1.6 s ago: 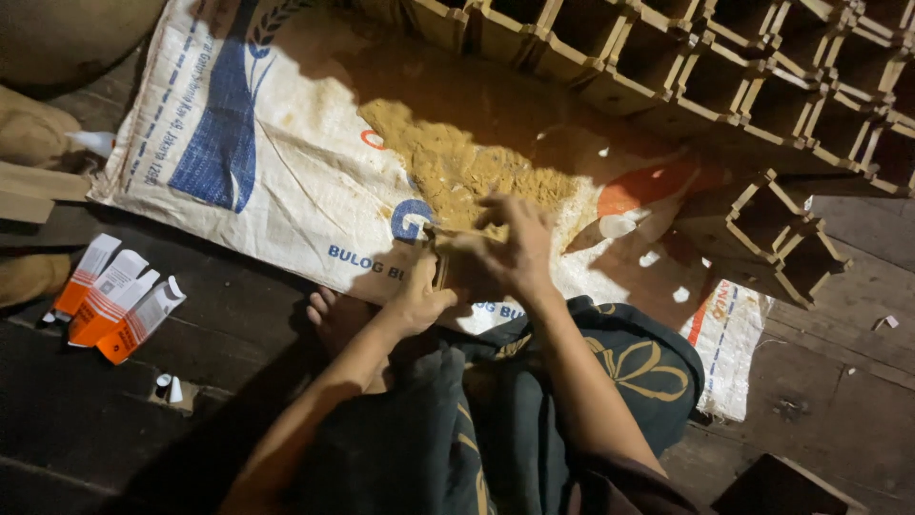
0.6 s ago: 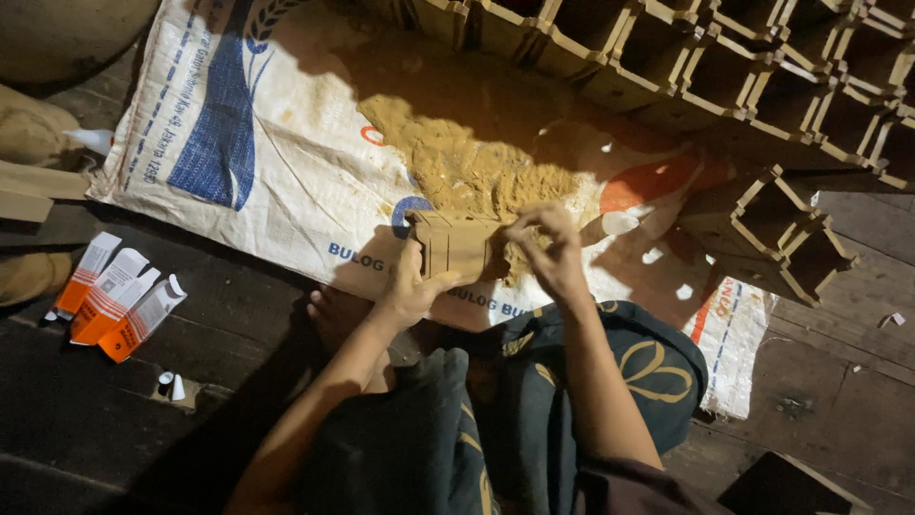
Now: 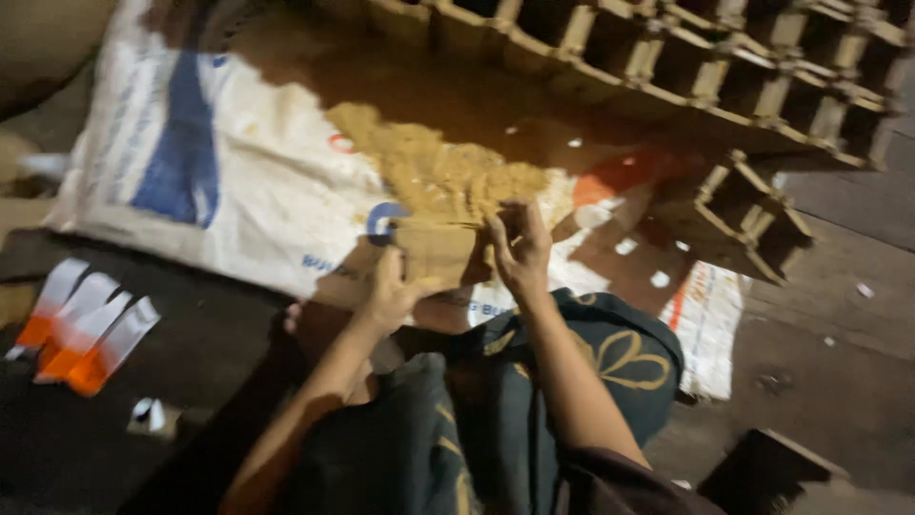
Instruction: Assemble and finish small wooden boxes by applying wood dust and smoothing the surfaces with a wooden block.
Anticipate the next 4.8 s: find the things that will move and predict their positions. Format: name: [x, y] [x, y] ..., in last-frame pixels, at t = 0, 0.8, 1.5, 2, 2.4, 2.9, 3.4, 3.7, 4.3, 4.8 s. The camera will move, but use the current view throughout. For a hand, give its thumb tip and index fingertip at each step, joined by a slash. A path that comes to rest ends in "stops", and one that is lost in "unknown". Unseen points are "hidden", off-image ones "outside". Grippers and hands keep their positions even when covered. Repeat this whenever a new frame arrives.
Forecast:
small white glue bottle: [592, 215] [591, 216] [443, 252] [417, 263] [412, 265] [410, 265] [411, 266] [410, 266] [408, 266] [417, 263]
left hand: [437, 279]/[413, 249] [417, 252]/[403, 242] [357, 257]/[384, 224] [360, 249]/[422, 224] [350, 248]/[415, 238] [357, 253]/[414, 231] [365, 251]/[416, 230] [359, 252]/[409, 230] [358, 251]/[418, 219] [353, 250]/[417, 216]
right hand: [493, 216]/[504, 202] [580, 213]/[593, 220] [446, 261]/[451, 244] [431, 268]/[430, 257] [427, 267]/[424, 261] [426, 269]/[421, 263] [425, 273]/[421, 262] [425, 272]/[421, 265] [423, 274]/[420, 265] [432, 272]/[429, 264]

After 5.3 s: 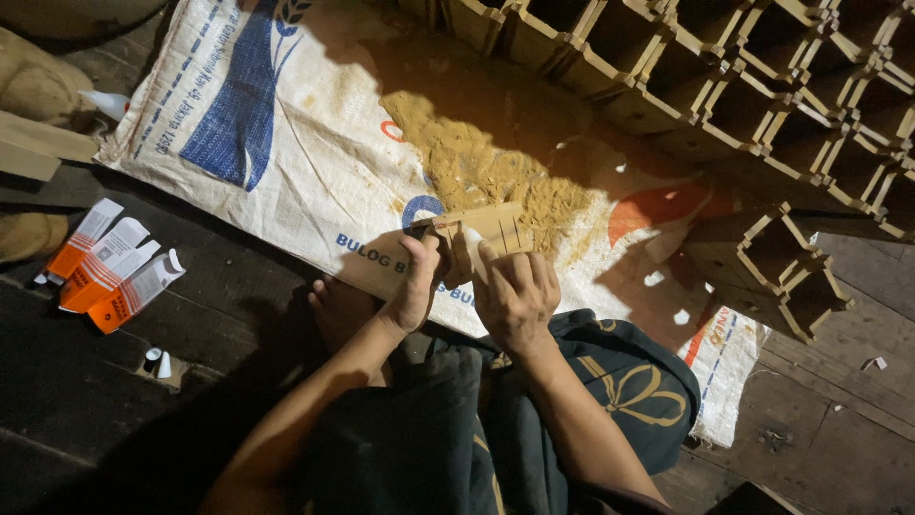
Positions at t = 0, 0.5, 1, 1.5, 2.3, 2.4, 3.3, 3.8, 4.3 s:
small wooden box: [475, 240] [475, 239] [474, 239] [473, 241] [470, 242] [471, 242] [383, 172] [363, 171] [240, 116]
small white glue bottle: [475, 249] [492, 243] [510, 239] [525, 240] [530, 238] [534, 240] [646, 247] [771, 269] [771, 269]
left hand: [393, 236]/[437, 206] [407, 242]/[455, 208] [406, 248]/[447, 220] [410, 235]/[457, 202] [396, 247]/[439, 216] [403, 245]/[447, 211] [389, 224]/[376, 224] [366, 202]/[329, 153] [249, 149]/[202, 83]
right hand: [490, 259]/[480, 249] [494, 254]/[492, 246] [504, 249]/[504, 242] [519, 244]/[513, 240] [528, 241]/[527, 235] [532, 243]/[531, 236] [611, 242]/[632, 240] [618, 245]/[666, 238] [701, 285]/[723, 281]

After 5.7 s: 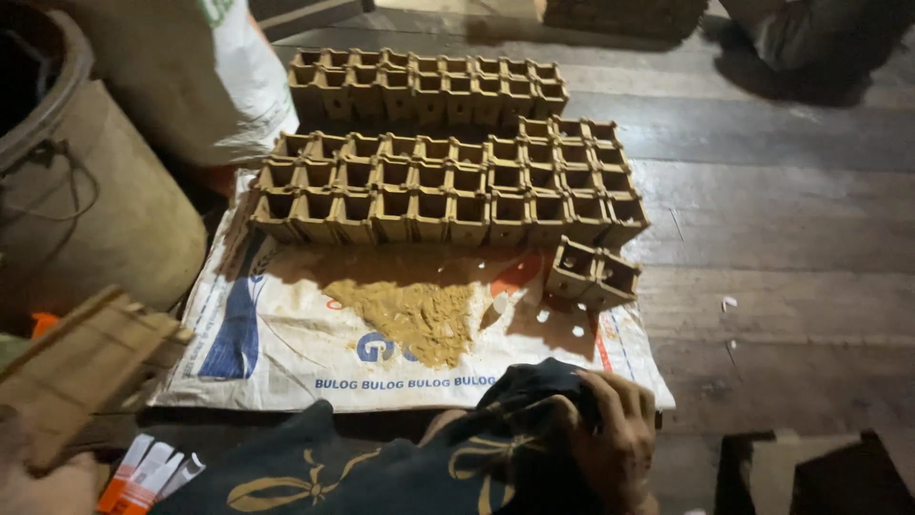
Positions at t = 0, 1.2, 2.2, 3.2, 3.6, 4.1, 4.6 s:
small wooden box: [83, 372] [388, 313] [376, 312] [417, 320] [431, 327] [442, 320] [416, 317]
left hand: [75, 392]/[40, 367] [380, 320]/[362, 299] [324, 308]/[333, 301] [357, 304]/[378, 314] [369, 303]/[397, 318] [430, 331]/[428, 322] [391, 306]/[394, 306]
right hand: [557, 398]/[578, 376] [572, 429]/[579, 398] [458, 355]/[458, 323] [453, 331]/[457, 327] [461, 334]/[463, 331] [482, 297]/[483, 301] [474, 304]/[476, 307]

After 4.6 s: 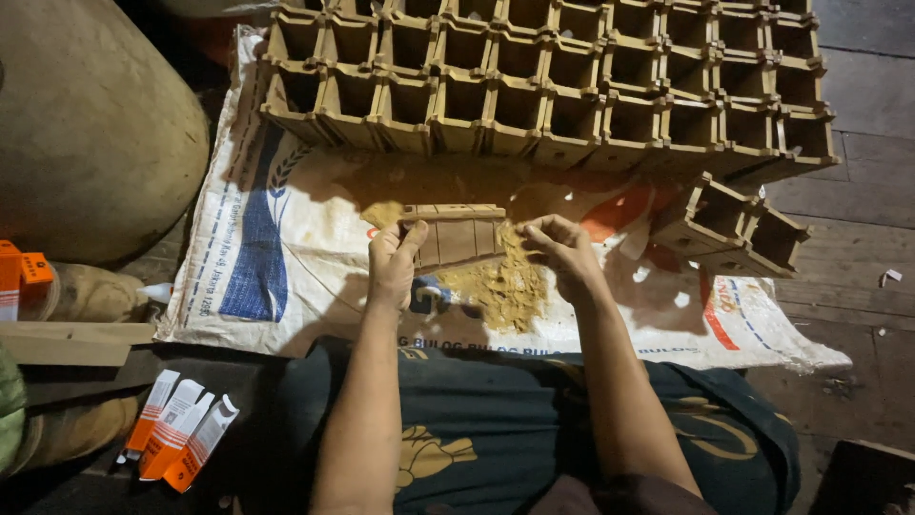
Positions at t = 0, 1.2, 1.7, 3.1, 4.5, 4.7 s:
small wooden box: [455, 236] [469, 252] [453, 224] [460, 226] [448, 225] [448, 223]
left hand: [425, 219]/[428, 219] [403, 216]/[447, 235] [425, 232]/[424, 217] [438, 228]/[442, 222] [413, 218]/[404, 205] [411, 213]/[405, 203]
right hand: [527, 226]/[527, 228] [510, 228]/[510, 228] [509, 236]/[516, 226] [501, 251]/[507, 238] [454, 269]/[457, 240] [476, 253]/[484, 228]

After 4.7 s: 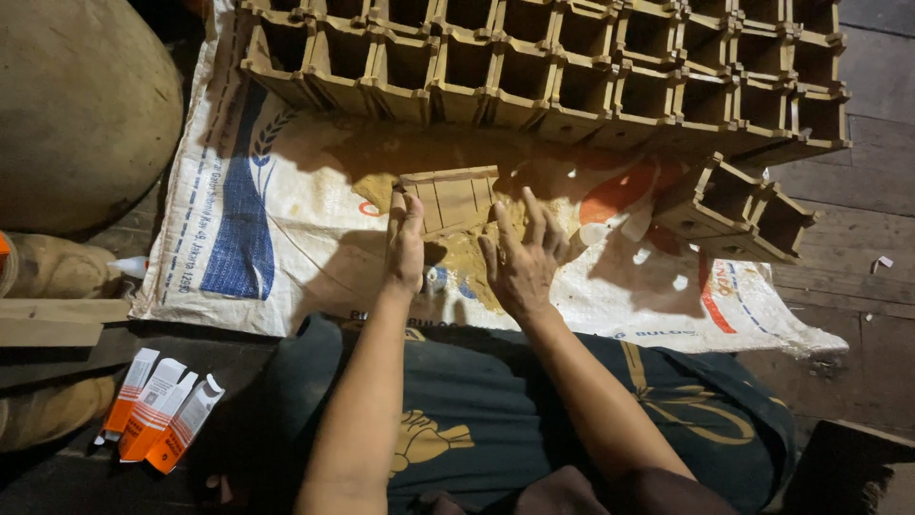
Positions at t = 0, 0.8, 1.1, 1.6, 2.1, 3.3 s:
small wooden box: [449, 202] [452, 204] [451, 204] [472, 215] [475, 223] [466, 212]
left hand: [411, 191]/[402, 179] [400, 192]/[399, 176] [403, 192]/[404, 179] [423, 190]/[428, 178] [438, 192]/[439, 185] [412, 194]/[420, 182]
right hand: [478, 235]/[488, 208] [486, 280]/[483, 276] [509, 240]/[515, 244] [490, 241]/[526, 211] [479, 248]/[528, 211] [502, 268]/[497, 262]

